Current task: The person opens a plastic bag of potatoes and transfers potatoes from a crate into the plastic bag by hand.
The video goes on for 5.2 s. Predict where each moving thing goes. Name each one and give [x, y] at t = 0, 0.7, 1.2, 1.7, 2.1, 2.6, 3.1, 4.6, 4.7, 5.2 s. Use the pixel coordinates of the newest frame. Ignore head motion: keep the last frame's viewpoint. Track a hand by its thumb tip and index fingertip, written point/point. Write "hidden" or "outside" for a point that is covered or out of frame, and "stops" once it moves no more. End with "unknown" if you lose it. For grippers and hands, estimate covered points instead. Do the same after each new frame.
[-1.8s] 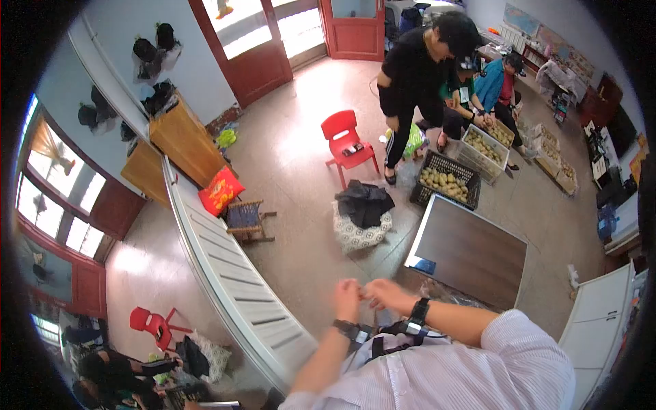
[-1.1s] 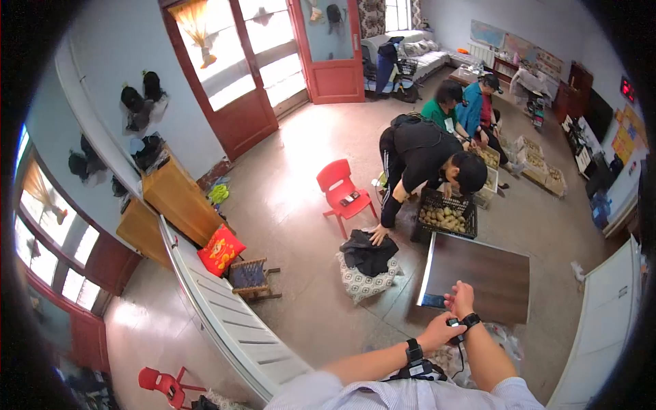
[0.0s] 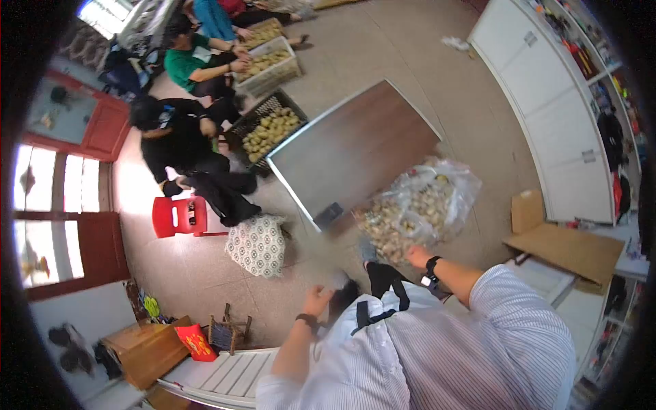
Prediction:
large clear plastic bag of potatoes: [395, 223] [395, 223] [395, 223] [395, 206] [397, 211] [394, 211] [392, 220] [414, 251] [415, 250] [342, 175]
left hand: [332, 290]/[321, 285] [352, 296]/[340, 278] [341, 286]/[331, 263] [335, 274]/[321, 246] [370, 229]/[366, 216] [370, 211]/[371, 217] [374, 232]/[373, 237] [409, 236]/[401, 242] [411, 228]/[401, 238] [285, 161]/[299, 166]
right hand: [406, 257]/[411, 259] [416, 282]/[417, 283] [412, 212]/[415, 212] [415, 178]/[417, 183] [370, 223]/[369, 220] [406, 215]/[410, 214] [411, 231]/[411, 233] [482, 280]/[478, 289] [495, 272]/[492, 285] [515, 141]/[513, 162]

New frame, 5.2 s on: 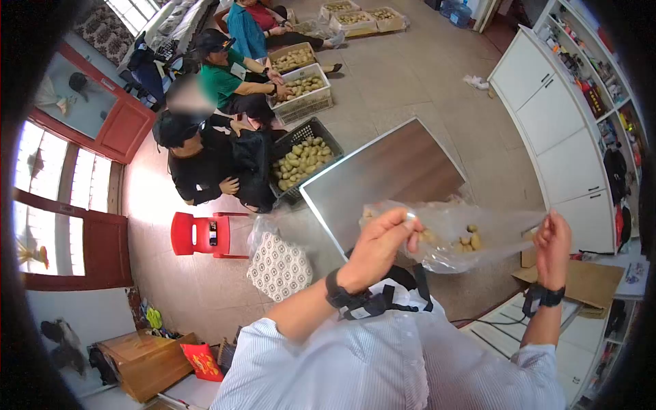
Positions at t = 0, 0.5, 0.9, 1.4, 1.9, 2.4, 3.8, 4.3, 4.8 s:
large clear plastic bag of potatoes: [451, 236] [403, 148] [383, 143] [366, 154] [342, 160] [354, 180] [354, 184] [345, 182] [322, 205]
left hand: [411, 221]/[421, 226] [351, 174]/[361, 177] [335, 169]/[342, 167] [299, 185]/[300, 181] [281, 225]/[279, 218] [275, 214]/[271, 200] [277, 216]/[283, 213] [282, 218]/[290, 215] [271, 247]/[280, 247]
right hand: [556, 208]/[552, 224] [460, 112]/[465, 124] [424, 96]/[429, 105] [416, 118]/[417, 126] [396, 134]/[403, 128] [350, 217]/[355, 209] [319, 228]/[324, 224] [316, 221]/[319, 219] [311, 251]/[314, 252]

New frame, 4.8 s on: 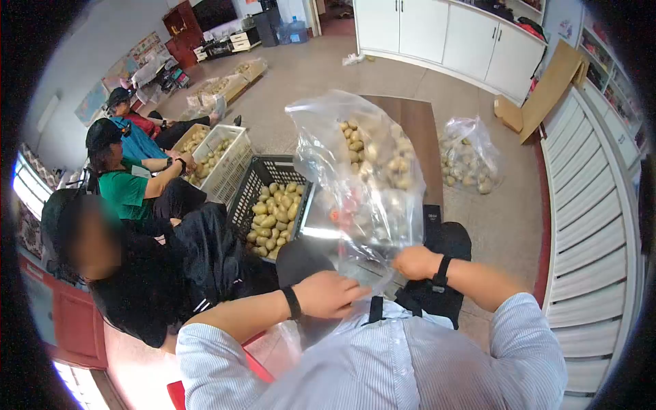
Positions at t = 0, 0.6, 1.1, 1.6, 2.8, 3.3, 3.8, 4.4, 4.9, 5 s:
large clear plastic bag of potatoes: [361, 174] [352, 178] [349, 165] [361, 161] [366, 167] [356, 134] [353, 153] [363, 174] [364, 166] [367, 164]
left hand: [352, 306]/[367, 288] [332, 177]/[336, 179] [343, 188]/[346, 183] [339, 182]/[343, 181] [340, 189]/[342, 189] [350, 154]/[356, 156] [347, 178]/[349, 173] [332, 205]/[331, 201] [355, 192]/[356, 182] [360, 189]/[362, 175]
right hand: [399, 266]/[401, 264] [372, 225]/[371, 212] [363, 177]/[363, 171] [434, 286]/[435, 286] [451, 316]/[447, 322] [430, 288]/[427, 293] [330, 150]/[320, 140] [403, 131]/[403, 132] [382, 160]/[377, 146] [377, 180]/[374, 168]

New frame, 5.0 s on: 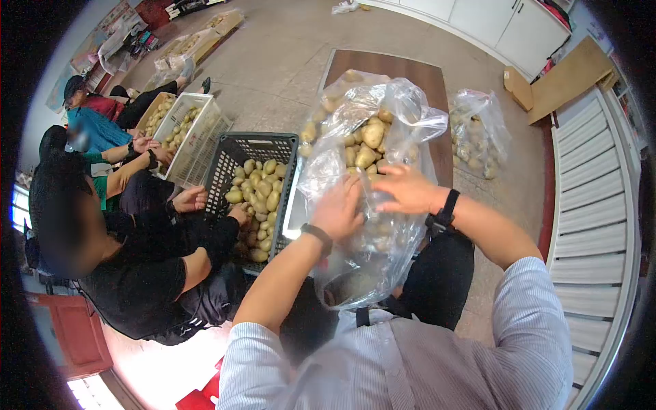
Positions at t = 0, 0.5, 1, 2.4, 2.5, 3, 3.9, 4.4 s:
large clear plastic bag of potatoes: [371, 174] [373, 180] [349, 181] [358, 183] [359, 182] [365, 188] [355, 180] [363, 181]
small round potato: hidden hidden hidden hidden hidden [385, 228] [366, 203] [338, 226]
left hand: [358, 202]/[362, 184] [337, 224]/[344, 217] [317, 233]/[317, 219] [304, 202]/[298, 196] [320, 214]/[316, 209] [352, 259]/[350, 247] [313, 213]/[314, 212] [331, 209]/[337, 211]
right hand: [384, 195]/[380, 176] [440, 216]/[444, 213] [383, 185]/[386, 170] [379, 168]/[383, 156] [378, 202]/[381, 186] [393, 248]/[395, 242] [368, 216]/[362, 189] [344, 242]/[342, 217]

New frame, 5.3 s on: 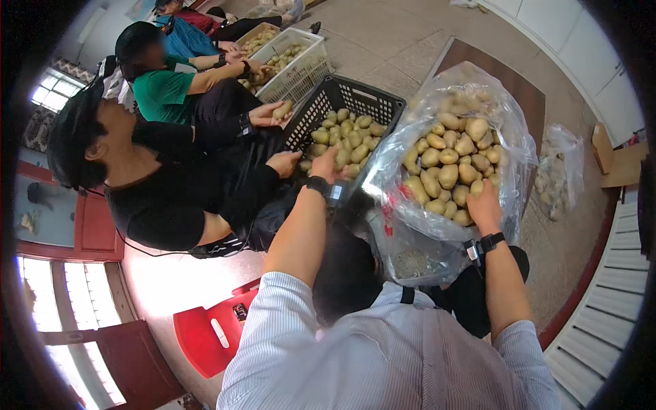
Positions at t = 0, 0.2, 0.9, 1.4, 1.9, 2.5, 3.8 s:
long yellow potato: [478, 189] [471, 178] [457, 184] [441, 202] [418, 183] hidden hidden
left hand: [335, 144]/[338, 150] [332, 143]/[335, 150] [357, 142]/[358, 143] [439, 192]/[436, 190] [413, 167]/[412, 162] [337, 148]/[335, 149] [364, 147]/[364, 149]
right hand: [473, 194]/[486, 178] [471, 183]/[483, 170] [465, 189]/[461, 184] [450, 189]/[440, 202] [465, 188]/[463, 189] [458, 218]/[467, 205] [456, 191]/[455, 191]

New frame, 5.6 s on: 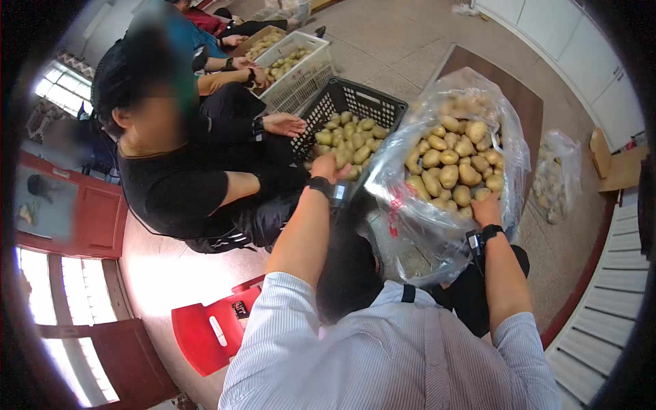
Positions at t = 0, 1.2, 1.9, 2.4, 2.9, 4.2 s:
large yellow potato: [482, 195] [468, 188] [439, 194] [423, 180] [362, 152] hidden
left hand: [338, 154]/[335, 156] [334, 156]/[334, 156] [427, 173]/[423, 171] [424, 163]/[427, 166] [356, 134]/[360, 140] [365, 160]/[363, 162]
right hand: [473, 199]/[494, 190] [471, 185]/[468, 181] [453, 180]/[438, 196] [460, 177]/[453, 185] [466, 202]/[470, 198] [465, 195]/[476, 188]

